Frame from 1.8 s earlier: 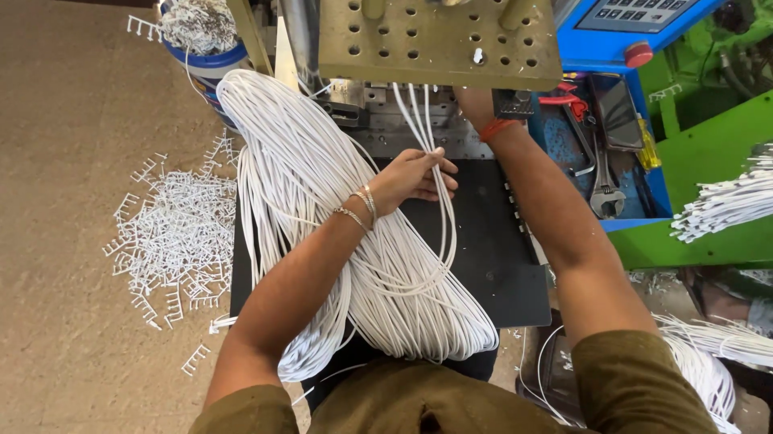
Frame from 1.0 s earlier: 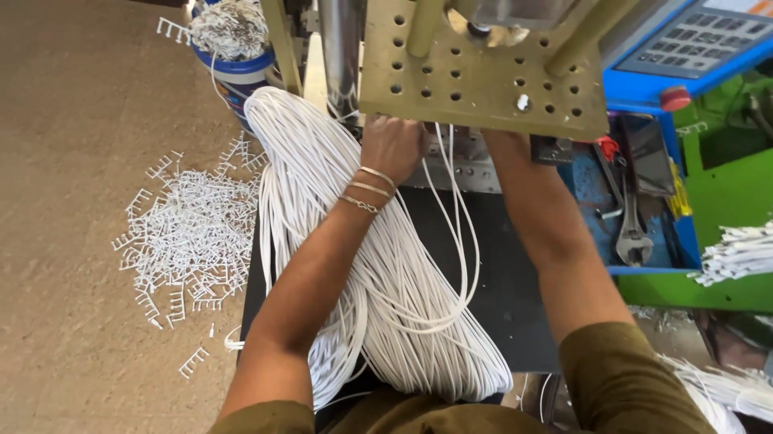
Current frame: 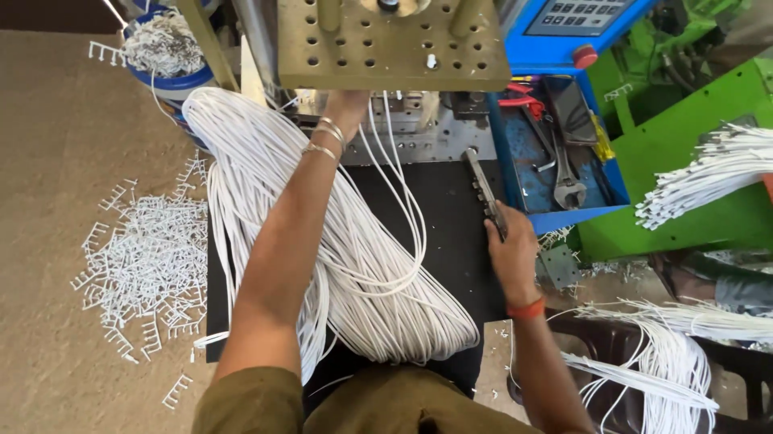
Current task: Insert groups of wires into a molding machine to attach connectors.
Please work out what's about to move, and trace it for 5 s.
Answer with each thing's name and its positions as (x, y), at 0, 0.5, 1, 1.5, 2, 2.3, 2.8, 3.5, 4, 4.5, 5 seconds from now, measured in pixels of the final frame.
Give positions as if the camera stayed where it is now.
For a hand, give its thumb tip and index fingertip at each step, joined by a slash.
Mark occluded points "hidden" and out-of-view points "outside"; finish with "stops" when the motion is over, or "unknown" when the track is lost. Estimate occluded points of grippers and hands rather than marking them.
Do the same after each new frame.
slotted metal fixture bar: (486, 193) (479, 202) (486, 209) (486, 209) (486, 209) (486, 209) (486, 209) (486, 209) (487, 203) (472, 171) (487, 201)
small bunch of white wires: hidden hidden hidden (345, 342) (397, 346) (486, 327) (508, 294) (509, 314) (498, 312) (496, 316) (497, 321)
left hand: (368, 76)/(371, 72) (400, 104)/(398, 113) (374, 385)/(363, 387) (361, 359)/(353, 366) (389, 357)/(404, 353) (488, 330)/(484, 294) (495, 299)/(480, 298) (506, 166)/(511, 148) (481, 162)/(477, 165) (535, 224)/(522, 217) (493, 174)/(488, 177)
right hand: (488, 221)/(499, 203) (495, 233)/(495, 225) (434, 278)/(436, 272) (402, 339)/(401, 330) (422, 383)/(406, 369) (498, 327)/(492, 305) (551, 245)/(520, 241) (530, 248)/(507, 244) (524, 245)/(500, 243) (520, 246)/(499, 236) (526, 245)/(501, 240)

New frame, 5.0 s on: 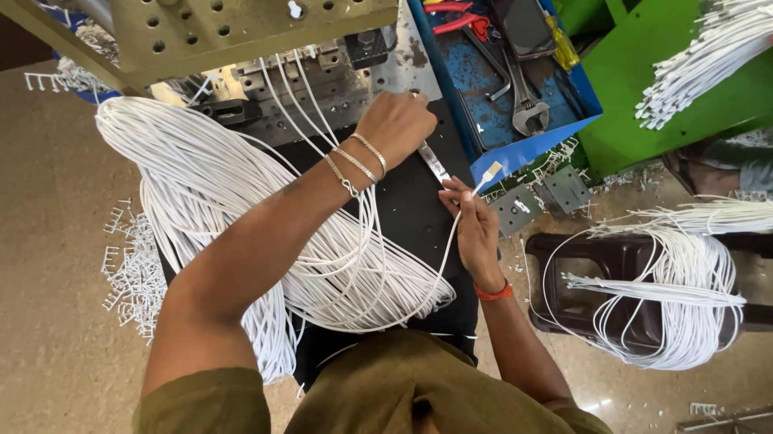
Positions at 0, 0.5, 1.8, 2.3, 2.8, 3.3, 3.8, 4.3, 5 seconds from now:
slotted metal fixture bar: (428, 154) (426, 155) (426, 157) (428, 161) (409, 158) stops
small bunch of white wires: (430, 289) (432, 288) (385, 270) (390, 271) stops
left hand: (415, 125)/(412, 130) (414, 126)/(410, 131) (449, 135)/(449, 137) (428, 149)/(423, 154) (348, 79)/(354, 72) (255, 41)/(258, 37) (252, 35)/(262, 24) (260, 35)/(268, 26) (270, 37)/(271, 27)
right hand: (469, 194)/(444, 194) (466, 195)/(440, 195) (459, 193)/(436, 207) (452, 194)/(436, 204) (421, 206)/(428, 183) (419, 212)/(429, 188) stops

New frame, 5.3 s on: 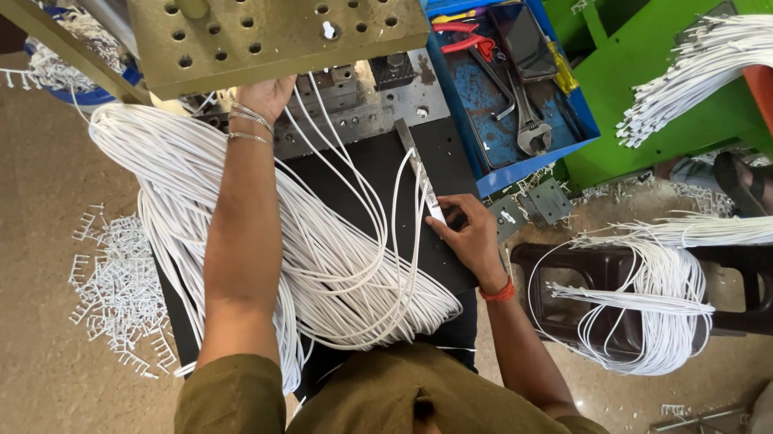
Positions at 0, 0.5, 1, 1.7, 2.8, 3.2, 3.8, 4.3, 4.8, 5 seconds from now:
small bunch of white wires: (380, 244) (380, 244) (380, 244) (380, 244) (380, 244) (369, 233) stops
left hand: (280, 46)/(280, 41) (176, 184)/(172, 162) (334, 347)/(328, 330) (328, 341)/(327, 331) (315, 163)/(287, 141) (312, 132)/(309, 142) (314, 127)/(327, 130) (308, 140)/(320, 132) stops
right hand: (429, 221)/(439, 200) (425, 217)/(434, 198) (465, 256)/(452, 227) (464, 272)/(445, 235) (436, 180)/(433, 178) (434, 183)/(433, 179) (432, 135)/(427, 125) (393, 47)/(408, 11) (397, 34)/(403, 18) (394, 37)/(401, 14)

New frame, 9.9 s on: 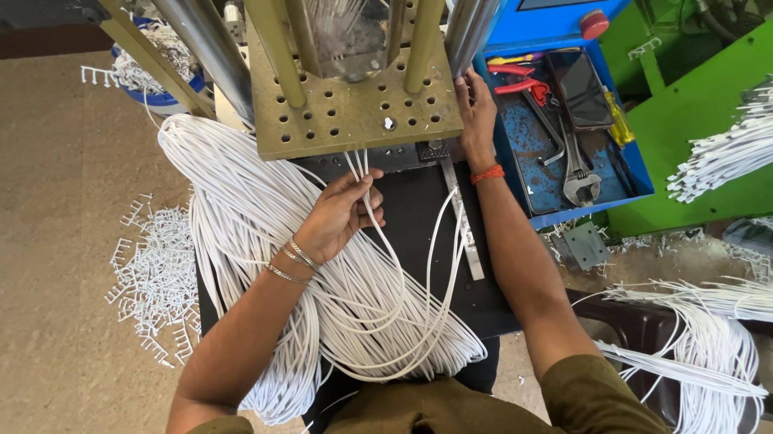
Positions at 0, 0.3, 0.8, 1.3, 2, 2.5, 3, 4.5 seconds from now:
small bunch of white wires: (401, 282) (401, 281) (402, 282) (402, 280) (404, 279) (406, 276) (407, 279) (439, 277)
left hand: (366, 176)/(381, 179) (367, 177)/(381, 180) (367, 177)/(381, 180) (367, 178)/(381, 181) (361, 173)/(377, 168) (364, 176)/(376, 168) (370, 188)/(377, 168) (356, 163)/(355, 173)
right hand: (459, 79)/(465, 66) (459, 78)/(465, 66) (459, 80)/(466, 68) (457, 81)/(466, 68) (457, 80)/(465, 66) (456, 82)/(465, 86) (442, 102)/(434, 100) (418, 137)/(433, 147)

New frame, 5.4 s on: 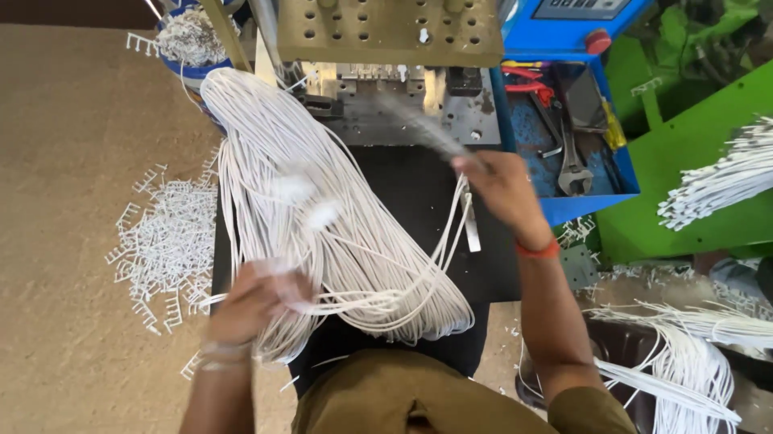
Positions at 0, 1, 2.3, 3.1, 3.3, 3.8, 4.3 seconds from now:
slotted metal fixture bar: (467, 211) (473, 182) hidden hidden hidden hidden hidden
slotted metal fixture bar: (429, 129) (492, 151) stops
small bunch of white wires: (432, 277) (439, 267) (407, 225) (411, 225) (413, 223) (399, 222) (390, 233)
left hand: (292, 288)/(299, 300) (434, 253)/(442, 240) (372, 81)/(360, 72) (372, 85)/(369, 80) (374, 83)/(371, 74) (380, 80)/(370, 82) (344, 34)/(363, 29)
right hand: (457, 161)/(468, 177) (490, 206)/(498, 199) (390, 82)/(399, 63) (400, 74)/(401, 55) (390, 76)/(391, 59) (430, 146)/(434, 133) (450, 214)/(451, 212)

